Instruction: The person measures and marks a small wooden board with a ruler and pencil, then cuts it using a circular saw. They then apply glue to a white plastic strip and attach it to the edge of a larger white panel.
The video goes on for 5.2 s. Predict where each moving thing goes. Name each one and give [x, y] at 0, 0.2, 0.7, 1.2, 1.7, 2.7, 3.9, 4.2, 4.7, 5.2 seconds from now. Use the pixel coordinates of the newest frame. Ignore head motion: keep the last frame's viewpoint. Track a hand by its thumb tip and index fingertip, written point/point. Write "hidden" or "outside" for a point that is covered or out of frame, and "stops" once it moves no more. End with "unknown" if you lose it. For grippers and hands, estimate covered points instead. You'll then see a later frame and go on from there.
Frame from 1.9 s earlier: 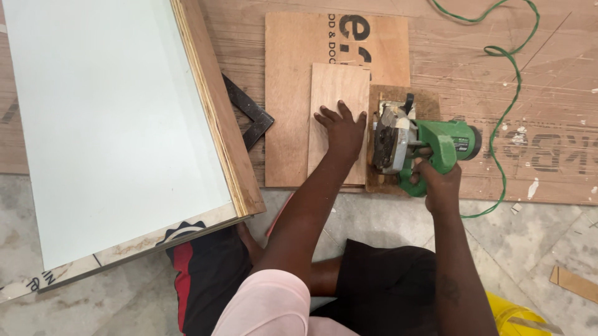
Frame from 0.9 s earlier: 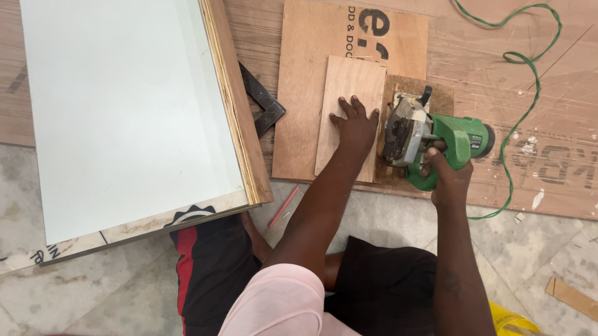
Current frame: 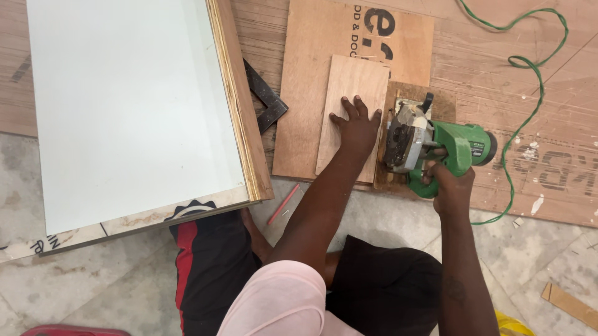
green circular saw: [435, 143] [433, 141] [437, 133] [436, 130] [436, 130] [437, 129] [433, 139] [434, 135] [435, 131] [435, 130]
right hand: [433, 167]/[437, 153] [432, 163]/[437, 150] [437, 153]/[441, 140] [436, 150]/[441, 136] [436, 148]/[442, 136] [437, 152]/[441, 138] [434, 162]/[437, 147] [435, 158]/[439, 144] [436, 153]/[440, 138] [436, 152]/[439, 137]

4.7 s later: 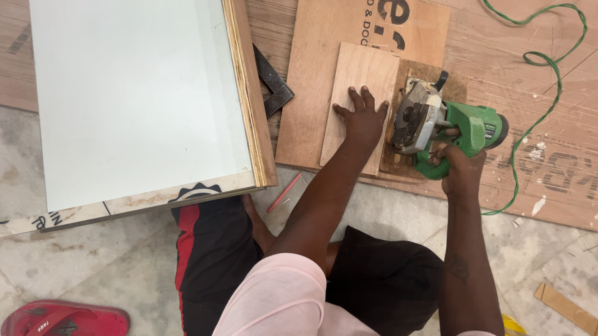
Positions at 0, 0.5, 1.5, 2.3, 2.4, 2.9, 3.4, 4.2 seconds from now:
right hand: [444, 147]/[449, 132] [445, 147]/[449, 131] [445, 145]/[450, 130] [444, 144]/[449, 130] [445, 145]/[449, 130] [443, 151]/[448, 135] [449, 133]/[451, 125] [440, 150]/[441, 141]

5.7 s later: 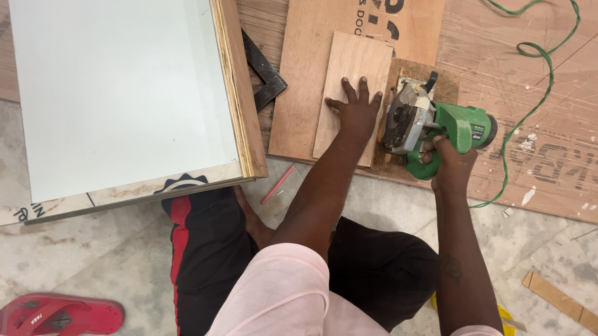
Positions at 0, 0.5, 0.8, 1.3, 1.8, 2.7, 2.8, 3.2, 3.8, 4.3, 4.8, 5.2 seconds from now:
green circular saw: [434, 124] [435, 120] [434, 119] [436, 115] [436, 113] [458, 109] [476, 105] [530, 125] [526, 155] [505, 169] stops
small wooden board: [353, 99] [354, 98] [353, 99] [353, 98] [353, 98] [354, 102] [354, 105] [352, 105] [351, 106] [352, 112] [342, 109] [333, 103]
short white strip with black-printed back: hidden hidden hidden hidden hidden [384, 115] [384, 115] [384, 115] [384, 115] [384, 115] [384, 115] [370, 125]
left hand: [369, 117]/[380, 92] [369, 115]/[379, 91] [369, 117]/[379, 92] [370, 115]/[380, 91] [369, 116]/[380, 92] [360, 145]/[371, 91] [359, 149]/[370, 92] [358, 150]/[369, 93] [359, 150]/[365, 102] [348, 177]/[343, 128] [316, 138]/[300, 117] [290, 126]/[285, 113]
right hand: [437, 139]/[439, 134] [438, 135]/[440, 129] [438, 134]/[439, 131] [439, 131]/[440, 128] [440, 129]/[440, 125] [482, 113]/[484, 104] [519, 106]/[516, 101] [554, 164]/[549, 158] [504, 188]/[505, 178] [485, 234]/[482, 231] [355, 164]/[359, 152] [376, 142]/[381, 128]

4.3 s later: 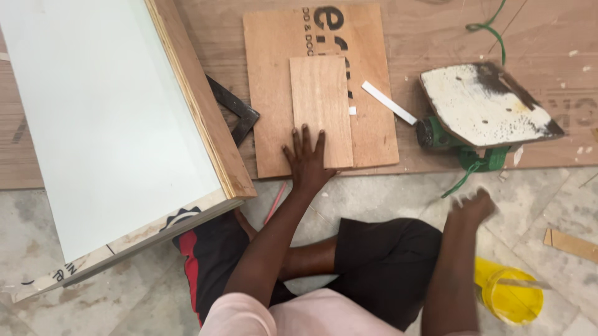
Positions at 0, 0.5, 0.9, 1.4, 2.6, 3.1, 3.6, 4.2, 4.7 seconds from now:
small wooden board: [320, 113] [311, 114] [302, 110] [295, 116] stops
short white strip with black-printed back: [352, 110] [352, 110] [344, 120] [374, 149] [243, 232] [240, 234] [241, 234] [268, 198] [259, 178]
left hand: [337, 171]/[319, 130] [299, 145]/[280, 131] [273, 141]/[266, 131] [315, 178]/[312, 166] [226, 225]/[213, 189] [225, 239]/[208, 206] [228, 244]/[208, 211] [210, 231]/[180, 206] [206, 214]/[174, 194]
right hand: [483, 191]/[480, 189] [341, 158]/[343, 147] [353, 134]/[354, 120] [372, 166]/[369, 161] [271, 257]/[262, 246] [262, 253]/[256, 244] [258, 248]/[254, 240] [265, 212]/[269, 210] [255, 198]/[261, 194]

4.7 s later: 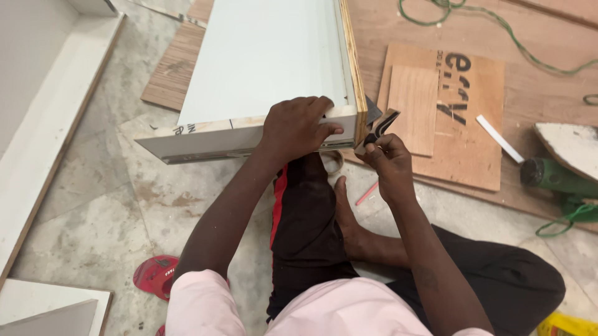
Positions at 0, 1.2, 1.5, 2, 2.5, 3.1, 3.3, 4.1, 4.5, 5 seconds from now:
short white strip with black-printed back: [377, 132] [383, 146] [376, 140] [380, 140] [380, 140] [380, 142] [380, 141] [384, 137] [381, 137] [375, 137]
large white drawer panel: [273, 61] [271, 89] [272, 101] [264, 121] [259, 126] [257, 129] [254, 130] [249, 133] [266, 112] [263, 99]
left hand: [343, 129]/[325, 109] [348, 144]/[342, 97] [363, 138]/[370, 106] [370, 128]/[373, 114] [370, 132]/[368, 121] [370, 131]/[362, 128] [369, 134]/[360, 129] [376, 133]/[380, 115] [381, 131]/[384, 98] [379, 131]/[379, 92]
right hand: [370, 146]/[373, 147] [382, 160]/[386, 156] [378, 156]/[383, 155] [379, 154]/[385, 157] [379, 155]/[386, 157] [379, 158]/[386, 159] [378, 158]/[386, 161] [376, 157]/[384, 159] [385, 157]/[381, 158] [387, 172]/[385, 159]

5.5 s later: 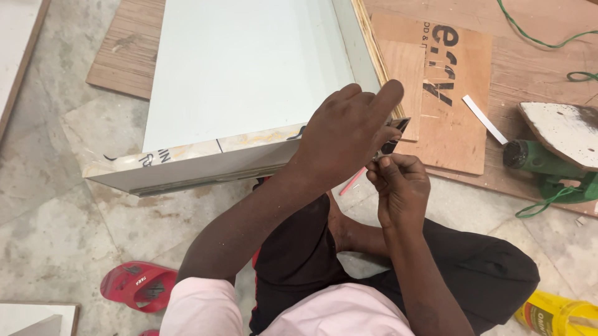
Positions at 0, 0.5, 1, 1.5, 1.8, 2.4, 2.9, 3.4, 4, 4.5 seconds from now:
large white drawer panel: [254, 73] [247, 80] [249, 83] [248, 84] [247, 88] [246, 91] [249, 94] stops
left hand: [394, 136]/[389, 99] [390, 126]/[397, 101] [385, 125]/[399, 103] [385, 133]/[393, 109] [379, 132]/[395, 106] [372, 140]/[392, 110] [375, 136]/[400, 97] [385, 131]/[392, 94] [384, 132]/[389, 88] [379, 129]/[398, 75]

